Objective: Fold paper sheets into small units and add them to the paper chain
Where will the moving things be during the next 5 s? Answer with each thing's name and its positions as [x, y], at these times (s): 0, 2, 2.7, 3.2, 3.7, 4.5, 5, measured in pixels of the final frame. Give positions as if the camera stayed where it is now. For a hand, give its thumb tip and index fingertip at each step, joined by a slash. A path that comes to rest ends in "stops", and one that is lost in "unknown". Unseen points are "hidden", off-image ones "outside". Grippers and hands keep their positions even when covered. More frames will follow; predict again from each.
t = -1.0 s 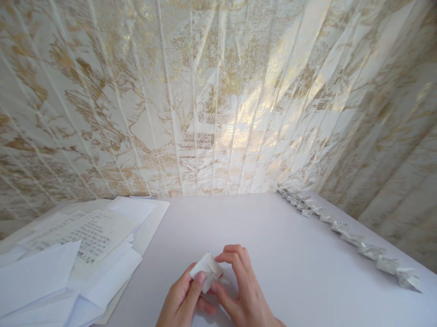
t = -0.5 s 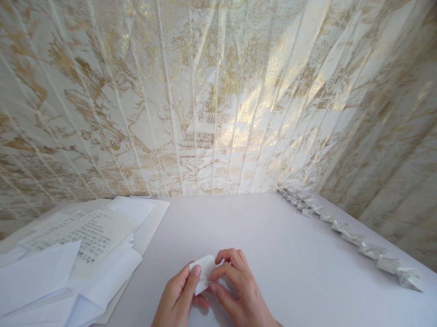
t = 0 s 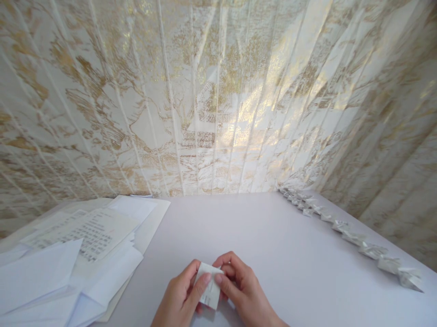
small folded printed paper unit: [209, 284] [222, 295] [221, 294] [220, 291] [221, 291] [221, 290] [220, 294]
left hand: [212, 273]/[207, 289] [203, 288]/[204, 298] [208, 286]/[208, 295] [206, 281]/[209, 289] [202, 286]/[219, 275] [201, 286]/[222, 273] [207, 293]/[223, 285]
right hand: [215, 273]/[215, 274] [236, 284]/[237, 292] [229, 287]/[232, 291] [230, 279]/[234, 283] [236, 279]/[230, 278] [245, 286]/[226, 272] [224, 288]/[222, 282]

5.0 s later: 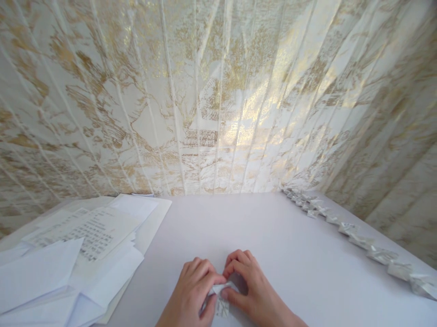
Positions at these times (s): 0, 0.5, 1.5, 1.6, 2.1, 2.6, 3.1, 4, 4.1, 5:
small folded printed paper unit: [222, 298] [221, 283] [219, 277] [219, 277] [219, 278] [221, 278] [211, 273] [219, 282] stops
left hand: [209, 296]/[226, 289] [206, 298]/[215, 294] [206, 279]/[209, 288] [205, 280]/[211, 283] [205, 280]/[216, 277] [201, 283]/[217, 277] [206, 281]/[216, 274] [213, 285]/[220, 274] [208, 288]/[220, 276] [212, 293]/[216, 295]
right hand: [226, 292]/[225, 285] [236, 284]/[229, 293] [233, 276]/[234, 281] [232, 275]/[233, 279] [226, 292]/[219, 291] [252, 283]/[237, 284] [220, 276]/[214, 280] [232, 282]/[223, 281] [234, 285]/[222, 284] [229, 289]/[217, 286]

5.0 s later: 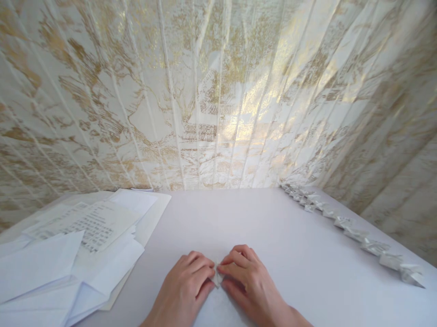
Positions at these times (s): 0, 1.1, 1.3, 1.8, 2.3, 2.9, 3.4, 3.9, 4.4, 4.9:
small folded printed paper unit: [217, 274] [217, 275] [217, 277] [216, 275] [216, 275] [217, 272] [219, 255] [217, 257] [215, 255] [219, 260]
left hand: [212, 282]/[215, 284] [209, 266]/[209, 273] [207, 265]/[210, 272] [206, 263]/[210, 268] [206, 263]/[210, 267] [200, 268]/[219, 258] [211, 252]/[210, 262] [221, 264]/[216, 275] [213, 253]/[214, 271] [220, 261]/[215, 274]
right hand: [227, 279]/[216, 276] [221, 261]/[226, 271] [221, 261]/[223, 267] [223, 262]/[221, 262] [221, 268]/[216, 261] [233, 270]/[221, 260] [213, 260]/[217, 269] [215, 255]/[220, 266] [222, 247]/[223, 257] [223, 245]/[226, 258]

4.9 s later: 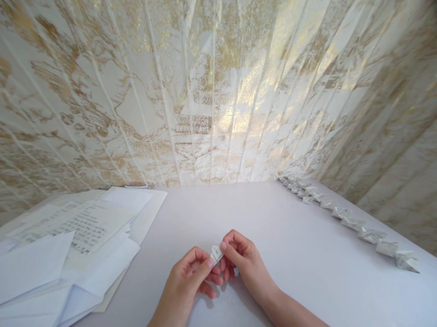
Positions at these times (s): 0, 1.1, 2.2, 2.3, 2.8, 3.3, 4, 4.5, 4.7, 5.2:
small folded printed paper unit: [216, 255] [213, 255] [212, 260] [212, 260] [212, 261] [210, 254] [212, 258] [209, 251] [210, 247] [207, 248]
left hand: [217, 257]/[213, 270] [215, 256]/[211, 271] [219, 259]/[217, 272] [220, 260]/[218, 270] [217, 261]/[213, 256] [207, 253]/[210, 256] [207, 258]/[206, 266] [204, 248]/[200, 256] [203, 244]/[200, 253] [196, 239]/[198, 245]
right hand: [220, 240]/[224, 253] [216, 247]/[225, 253] [215, 251]/[222, 256] [216, 251]/[222, 253] [212, 258]/[219, 269] [213, 254]/[213, 252] [215, 257]/[213, 264] [218, 248]/[220, 253] [221, 243]/[221, 248] [220, 251]/[220, 254]

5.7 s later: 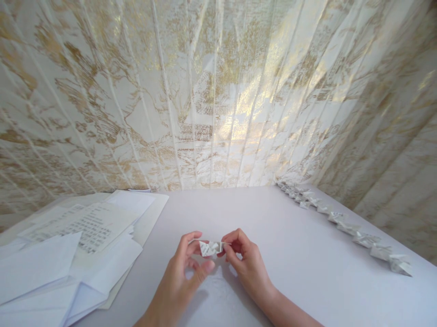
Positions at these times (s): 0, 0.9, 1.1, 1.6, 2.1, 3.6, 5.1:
small folded printed paper unit: [211, 248] [212, 255] [211, 254] [212, 255] [213, 260] [270, 262] outside
left hand: [211, 257]/[202, 238] [208, 253]/[213, 257] [210, 253]/[207, 265] [206, 251]/[202, 261] [204, 265]/[205, 266] [212, 266]/[209, 261] [217, 286]/[227, 289]
right hand: [225, 245]/[226, 250] [217, 251]/[219, 260] [218, 251]/[221, 259] [227, 256]/[215, 247] [223, 258]/[211, 239] [267, 258]/[270, 271] [304, 255]/[290, 256]

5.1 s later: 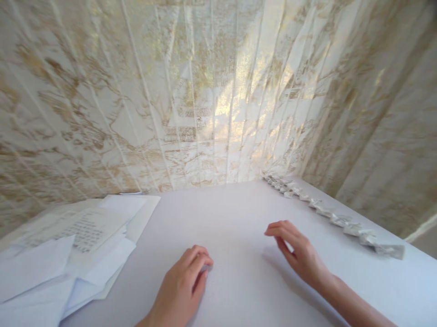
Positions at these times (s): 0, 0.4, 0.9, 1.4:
left hand: [203, 270]/[213, 273] [94, 267]/[100, 249] [94, 243]/[94, 234] [96, 237]/[94, 236]
right hand: [278, 235]/[267, 237] [227, 259]/[212, 269] [231, 258]/[217, 264] [232, 259]/[217, 266]

